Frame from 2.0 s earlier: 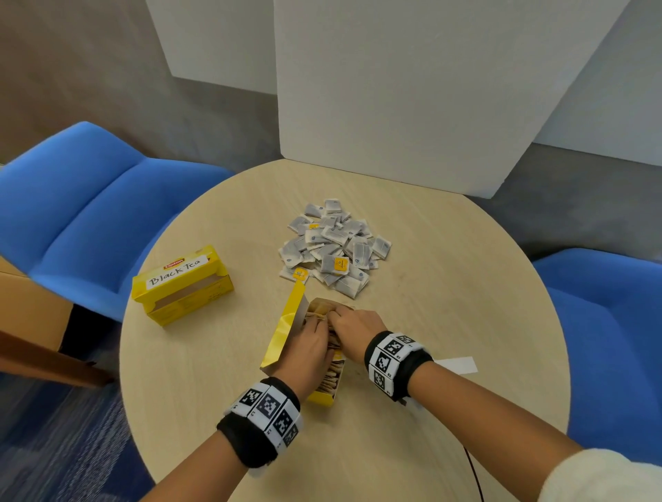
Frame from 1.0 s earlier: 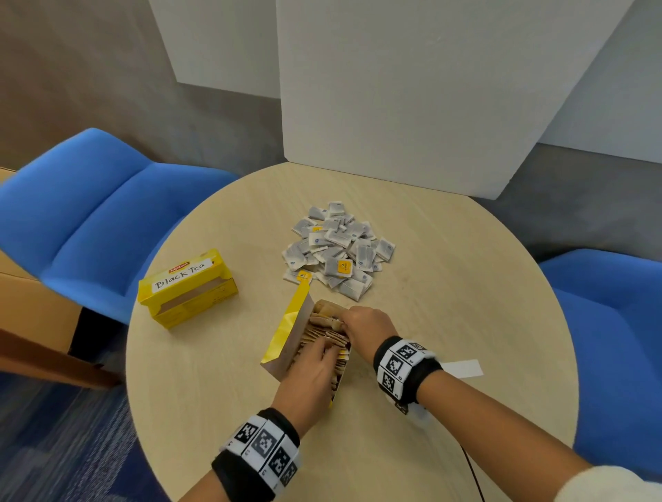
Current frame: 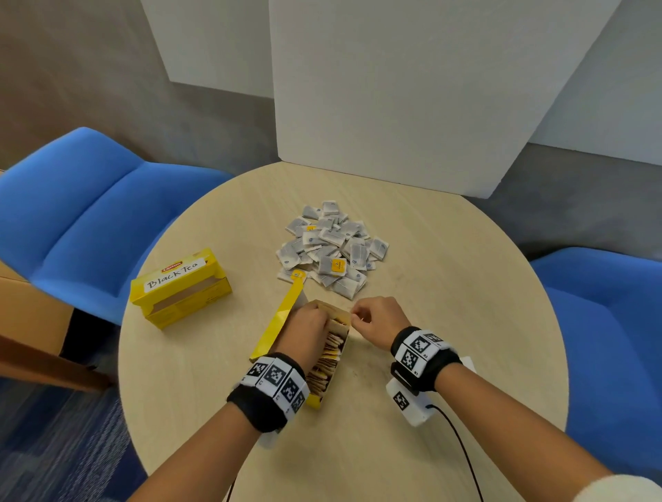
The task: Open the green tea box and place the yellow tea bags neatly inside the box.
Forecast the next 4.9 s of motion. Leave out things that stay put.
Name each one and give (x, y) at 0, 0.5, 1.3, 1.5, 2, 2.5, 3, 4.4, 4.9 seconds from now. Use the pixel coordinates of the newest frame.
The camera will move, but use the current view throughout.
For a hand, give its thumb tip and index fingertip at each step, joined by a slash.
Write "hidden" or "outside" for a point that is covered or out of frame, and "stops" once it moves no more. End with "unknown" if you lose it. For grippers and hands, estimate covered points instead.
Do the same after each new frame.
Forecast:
yellow Green Tea box: (308, 347) (294, 360) (300, 359) (300, 363) stops
bunch of yellow tea bags: (327, 357) (309, 373) (306, 374) (306, 378) (297, 381) (300, 381) (302, 382) (312, 380) (310, 375)
left hand: (325, 314)/(327, 318) (303, 390)/(305, 371) (297, 382)/(305, 363) (298, 385)/(302, 357) (270, 400)/(289, 390) (265, 421)/(267, 417) (288, 408)/(289, 398) (305, 396)/(303, 389) (315, 406)/(322, 401)
right hand: (350, 315)/(350, 317) (334, 386)/(340, 375) (324, 396)/(322, 385) (322, 392)/(312, 373) (327, 399)/(320, 398) (330, 398)/(320, 398) (319, 390)/(317, 393) (324, 405)/(322, 387) (350, 369)/(344, 370)

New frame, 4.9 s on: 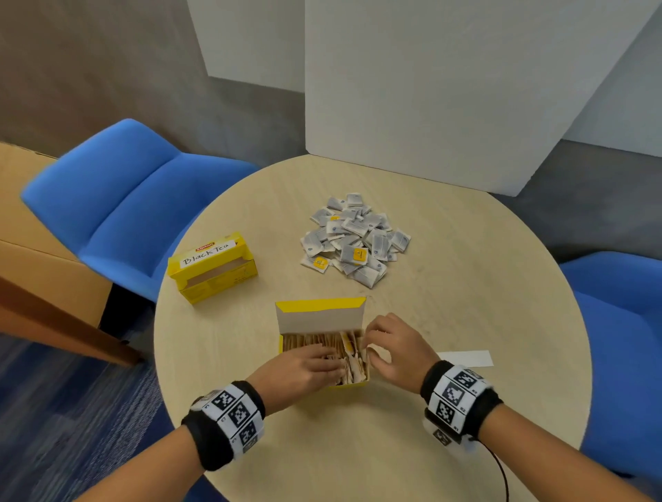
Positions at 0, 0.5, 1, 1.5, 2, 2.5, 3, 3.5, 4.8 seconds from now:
bunch of yellow tea bags: (329, 354) (326, 345) (333, 340) (323, 344) (329, 361) (330, 363) (328, 362) (336, 363) (325, 360)
left hand: (333, 383)/(339, 379) (347, 389)/(361, 377) (342, 386)/(348, 379) (341, 396)/(339, 385) (328, 355)/(333, 347) (327, 360)/(334, 356) (322, 360)/(329, 358) (316, 368)/(319, 358) (305, 359)/(320, 356)
right hand: (368, 350)/(362, 351) (359, 368)/(366, 368) (352, 361)/(361, 363) (356, 361)/(355, 352) (343, 346)/(360, 343) (351, 333)/(364, 315) (351, 330)/(361, 314) (354, 339)/(360, 318) (345, 329)/(361, 317)

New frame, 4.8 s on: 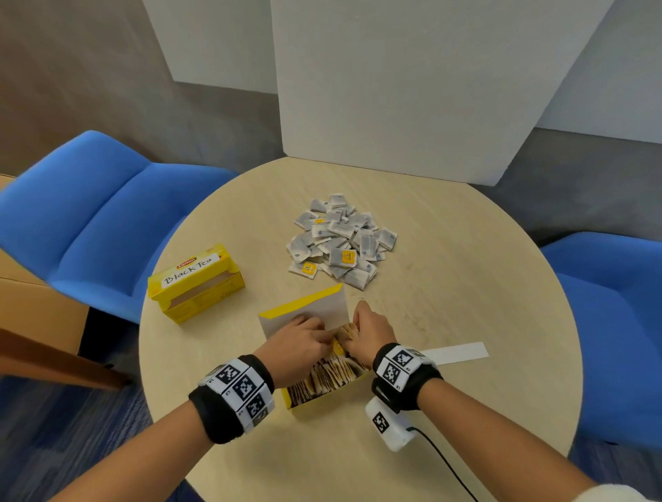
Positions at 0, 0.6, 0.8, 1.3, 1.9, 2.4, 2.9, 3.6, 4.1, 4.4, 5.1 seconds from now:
yellow Green Tea box: (313, 352) (314, 351) (319, 348) (320, 354) (314, 353) (315, 354) (315, 353) (319, 369) stops
left hand: (302, 371)/(318, 366) (326, 368)/(350, 346) (316, 374)/(342, 353) (297, 368)/(298, 362) (302, 387)/(293, 387) (312, 375)/(295, 379) (318, 374)/(296, 376) (297, 367)/(291, 359) (296, 403)/(296, 357) (299, 394)/(298, 363) (316, 399)/(321, 360)
right hand: (341, 335)/(356, 322) (354, 347)/(365, 327) (359, 348)/(367, 338) (360, 344)/(358, 340) (353, 352)/(356, 347) (328, 369)/(359, 351) (315, 371)/(350, 343) (349, 358)/(351, 346) (350, 385)/(342, 354) (351, 387)/(342, 355) (346, 382)/(329, 367)

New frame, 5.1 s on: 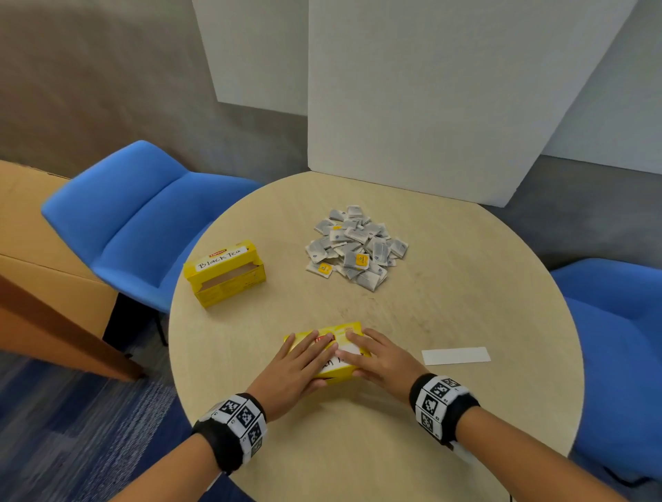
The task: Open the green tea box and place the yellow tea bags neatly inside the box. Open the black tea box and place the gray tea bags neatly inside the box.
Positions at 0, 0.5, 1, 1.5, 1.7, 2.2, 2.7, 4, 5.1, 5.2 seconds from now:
yellow Green Tea box: (329, 352) (326, 352) (328, 353) (331, 350) (329, 350) (258, 354) (254, 334) stops
yellow Black Tea box: (224, 273) (224, 273) (224, 273) (224, 273) (224, 273) (224, 273) (224, 273) (316, 296) (288, 283) (290, 280)
left hand: (325, 380)/(331, 347) (323, 381)/(331, 351) (323, 377)/(332, 352) (349, 383)/(337, 351) (347, 382)/(332, 354) (266, 374)/(269, 356) (242, 269)/(224, 234) (329, 255)/(309, 258) (261, 287)/(252, 282) (256, 287)/(251, 279)
right hand: (353, 365)/(339, 352) (356, 373)/(340, 351) (354, 376)/(340, 358) (350, 370)/(344, 336) (349, 366)/(346, 339) (314, 369)/(307, 344) (329, 345)/(331, 321) (336, 321)/(340, 264) (315, 278)/(321, 269) (322, 274)/(327, 268)

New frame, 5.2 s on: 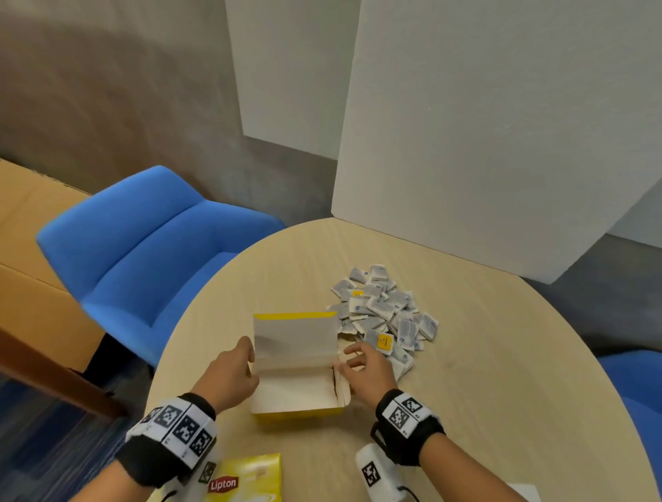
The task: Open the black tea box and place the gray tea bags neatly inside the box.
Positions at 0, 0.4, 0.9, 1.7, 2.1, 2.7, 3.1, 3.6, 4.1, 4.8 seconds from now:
yellow Black Tea box: (298, 368) (299, 370) (300, 369) (302, 374) (278, 336) (260, 323) stops
small stack of gray tea bags: hidden hidden hidden hidden hidden hidden hidden (341, 320) (347, 344) (330, 358)
gray tea bag: hidden hidden hidden hidden hidden hidden (406, 324) (405, 326) (385, 342) hidden
left hand: (256, 372)/(250, 361) (252, 376)/(246, 372) (254, 372)/(250, 368) (304, 387)/(299, 374) (298, 361)/(300, 358) (343, 342)/(341, 326) (383, 367)/(393, 327) (347, 316)/(350, 306) (358, 321)/(367, 331) (356, 336)/(354, 344)
right hand: (336, 362)/(343, 353) (344, 364)/(349, 377) (344, 364)/(356, 378) (370, 358)/(378, 360) (384, 346)/(395, 329) (381, 346)/(388, 338) (373, 359)/(383, 342) (394, 333)/(413, 330) (382, 356)/(381, 325) (396, 340)/(392, 330)

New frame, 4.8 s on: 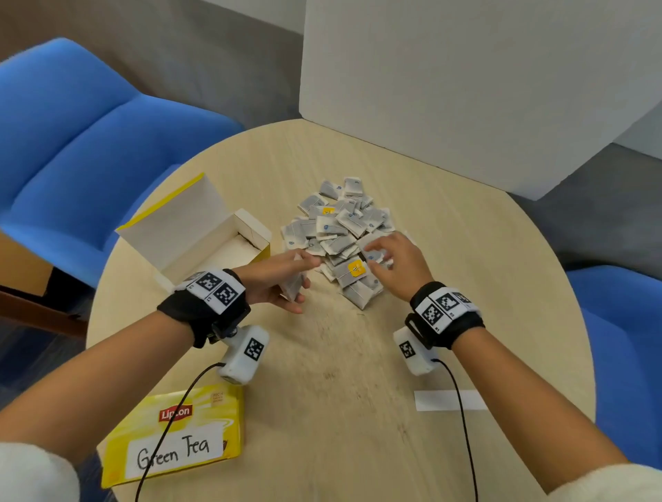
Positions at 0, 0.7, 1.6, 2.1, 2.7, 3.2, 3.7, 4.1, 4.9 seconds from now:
small stack of gray tea bags: (293, 284) hidden hidden (322, 275) (331, 278) (311, 280) (321, 298) (331, 308) (313, 298)
gray tea bag: (360, 294) (360, 294) (360, 294) (356, 298) (333, 276) hidden hidden hidden hidden
gray tea bag: hidden hidden (363, 274) (363, 274) (362, 275) (362, 276) (365, 279) (334, 301) hidden
gray tea bag: hidden hidden (374, 246) (374, 246) (374, 246) (374, 246) (374, 246) (374, 246) (358, 276)
left hand: (321, 259)/(320, 267) (329, 259)/(337, 252) (328, 261)/(341, 253) (328, 273)/(332, 258) (324, 242)/(346, 258) (323, 273)/(320, 260) (331, 259)/(333, 276) (342, 256)/(365, 279) (321, 249)/(336, 275)
right hand: (367, 262)/(363, 252) (354, 269)/(370, 261) (371, 276)/(375, 265) (352, 305)/(366, 292) (340, 277)/(345, 278) (366, 279)/(374, 269) (374, 271)/(367, 265) (331, 287)/(336, 271) (362, 276)/(356, 269)

